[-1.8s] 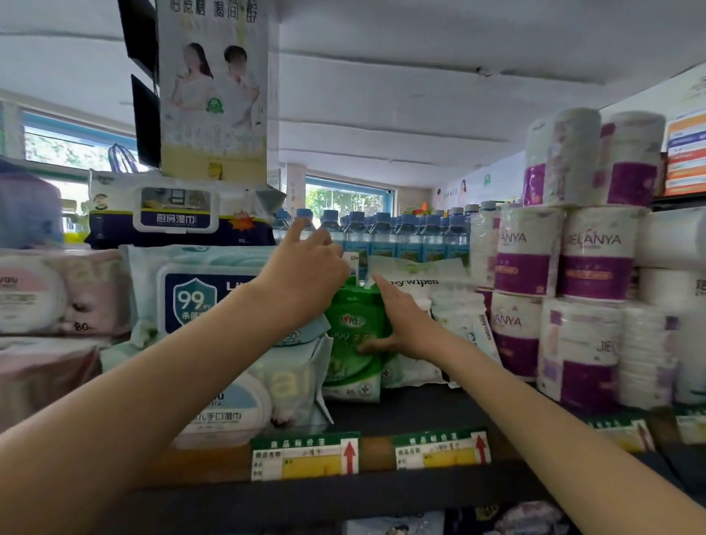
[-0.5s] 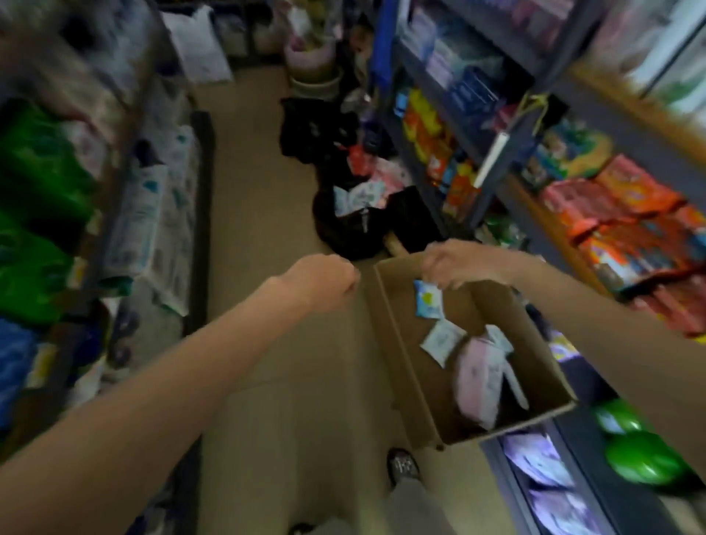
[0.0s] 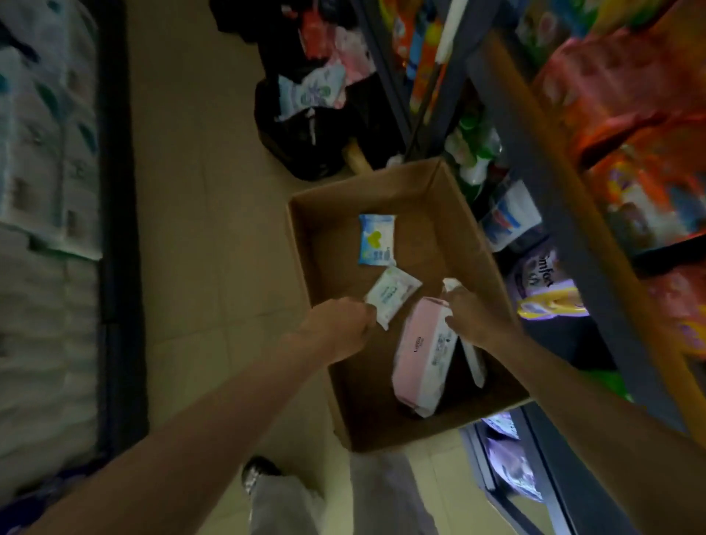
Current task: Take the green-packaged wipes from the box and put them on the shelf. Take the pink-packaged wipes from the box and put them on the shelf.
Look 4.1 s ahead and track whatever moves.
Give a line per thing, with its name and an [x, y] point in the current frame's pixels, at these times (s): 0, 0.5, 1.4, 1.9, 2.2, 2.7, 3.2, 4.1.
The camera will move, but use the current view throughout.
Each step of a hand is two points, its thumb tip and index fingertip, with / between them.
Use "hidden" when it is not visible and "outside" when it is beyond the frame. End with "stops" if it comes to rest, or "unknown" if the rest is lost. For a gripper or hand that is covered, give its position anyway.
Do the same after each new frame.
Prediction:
left hand: [366, 320]/[368, 315] [363, 316]/[368, 300] unknown
right hand: [449, 313]/[446, 300] [415, 294]/[416, 296] unknown

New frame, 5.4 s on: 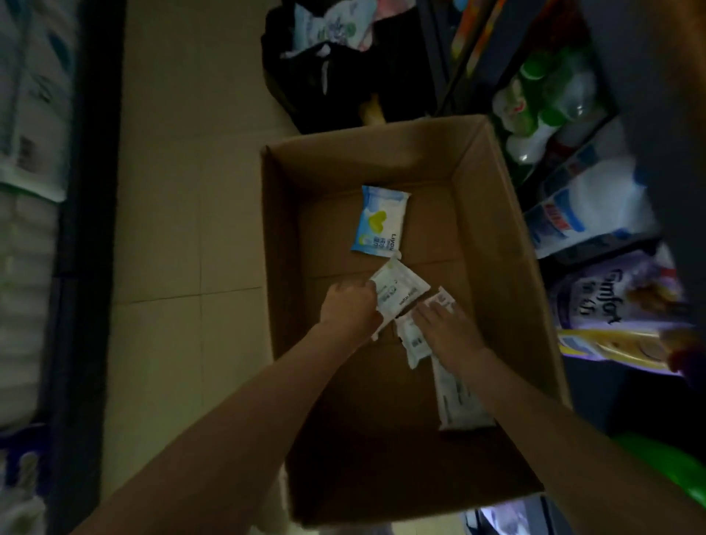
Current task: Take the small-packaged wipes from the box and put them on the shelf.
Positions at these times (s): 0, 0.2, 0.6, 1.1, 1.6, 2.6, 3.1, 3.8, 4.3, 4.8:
small white wipes pack: [395, 289] [396, 289] [370, 258] outside hidden hidden hidden hidden hidden hidden
small white wipes pack: [425, 329] [429, 329] [441, 269] hidden hidden hidden hidden hidden hidden hidden
left hand: [378, 308]/[369, 285] [372, 299]/[363, 275] [375, 266]/[366, 256] unknown
right hand: [430, 329]/[414, 296] [444, 376]/[427, 329] [422, 266]/[424, 259] unknown

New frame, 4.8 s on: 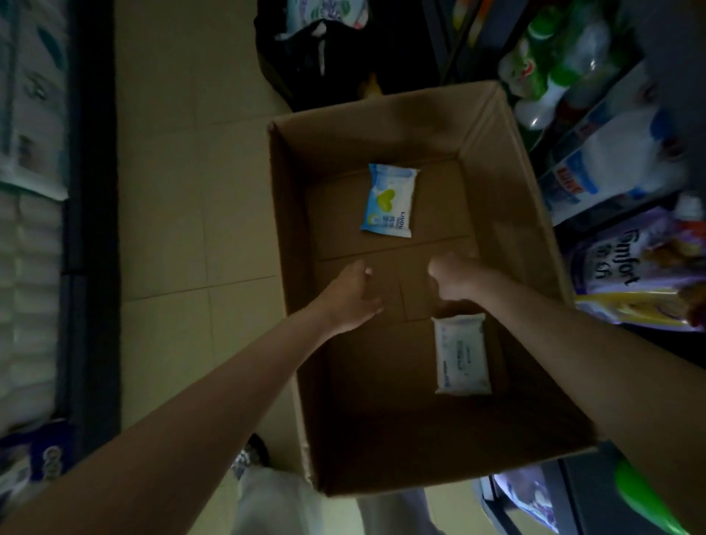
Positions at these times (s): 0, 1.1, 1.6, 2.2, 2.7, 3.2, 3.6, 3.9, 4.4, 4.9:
small white wipes pack: [461, 354] [326, 165] [262, 69] hidden hidden hidden hidden hidden hidden hidden
small blue and white wipes pack: [389, 200] [388, 198] [338, 68] hidden hidden hidden hidden hidden hidden hidden
left hand: [384, 296]/[374, 268] [326, 171]/[308, 169] [214, 57]/[225, 48] unknown
right hand: [443, 285]/[436, 282] [380, 198]/[413, 187] [282, 30]/[275, 56] unknown

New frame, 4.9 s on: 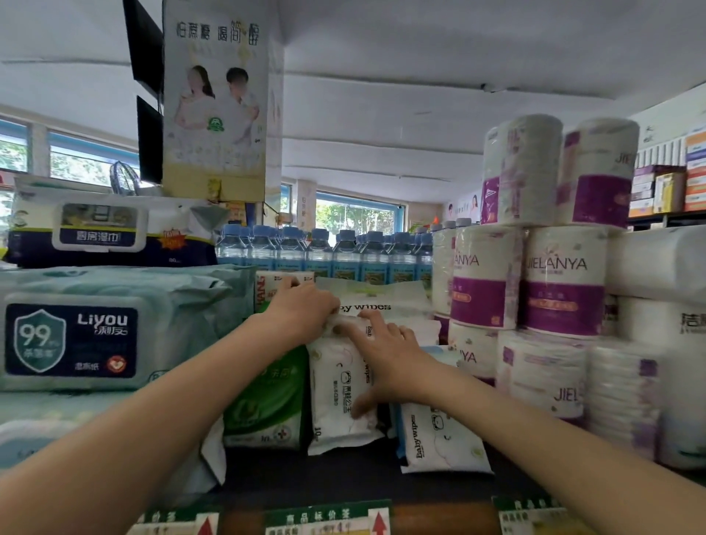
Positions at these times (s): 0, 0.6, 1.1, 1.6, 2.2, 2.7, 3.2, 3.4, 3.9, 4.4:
small white wipes pack: [441, 428] [441, 428] [442, 455] [450, 410] [430, 395] [426, 393] stops
small blue and white wipes pack: [399, 421] [399, 421] [399, 421] [403, 401] [395, 391] [392, 386] stops
left hand: [325, 311]/[334, 313] [337, 325]/[333, 326] [379, 373]/[378, 307] [386, 402]/[387, 329] [387, 397]/[386, 329] [383, 403]/[375, 327] [376, 403]/[381, 301] [354, 417]/[377, 341] [323, 356]/[345, 322] [268, 357]/[268, 330]
right hand: [347, 413]/[331, 320] [338, 410]/[338, 333] [418, 413]/[401, 370] [428, 429]/[407, 360] [411, 412]/[382, 336] [405, 406]/[382, 327] [405, 395]/[385, 297] [419, 422]/[389, 318] [370, 384]/[377, 291] [283, 401]/[291, 326]

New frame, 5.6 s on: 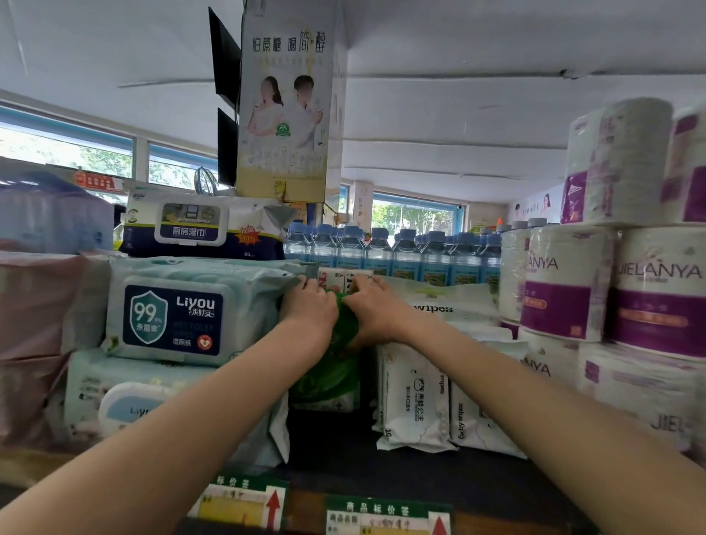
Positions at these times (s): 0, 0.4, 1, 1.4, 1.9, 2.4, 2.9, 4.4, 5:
pink Liyou wipes pack: [50, 306] [50, 306] [50, 306] [50, 306] [50, 306] [50, 306] [50, 306] [50, 306] outside
teal Liyou 99% wipes pack: [190, 312] [190, 312] [190, 312] [190, 312] [190, 312] [195, 310] [178, 309] [129, 311] [129, 311]
left hand: [323, 319]/[326, 291] [337, 306]/[346, 289] [329, 360]/[330, 359] [333, 388]/[333, 370] [280, 363]/[297, 331] [94, 377]/[117, 320] [81, 351]/[93, 297] outside outside
right hand: [337, 346]/[341, 313] [362, 330]/[365, 315] [361, 325]/[353, 302] [368, 382]/[348, 366] [310, 363]/[318, 303] [169, 381]/[227, 332] [129, 364]/[239, 312] [110, 327]/[118, 272] outside

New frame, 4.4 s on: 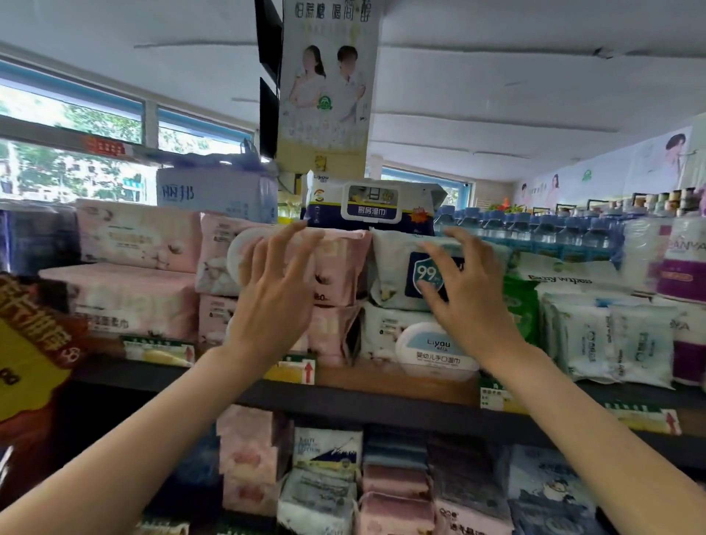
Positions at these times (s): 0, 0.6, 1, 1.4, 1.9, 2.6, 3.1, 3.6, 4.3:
navy and white kitchen wipes pack: [372, 205] [372, 205] [372, 205] [372, 205] [372, 205] [372, 205] [372, 205] [365, 206] [356, 206]
left hand: [299, 285]/[314, 234] [221, 295]/[223, 217] [222, 291]/[227, 214] [318, 340]/[368, 289] [348, 322]/[382, 252] [248, 321]/[254, 251] [238, 277]/[245, 228] [318, 192]/[343, 159] [315, 198]/[307, 187]
right hand: [418, 284]/[423, 244] [310, 306]/[299, 223] [315, 300]/[314, 212] [467, 295]/[499, 273] [470, 313]/[487, 317] [322, 289]/[345, 258] [306, 251]/[325, 234] [394, 194]/[396, 167] [372, 215]/[387, 182]

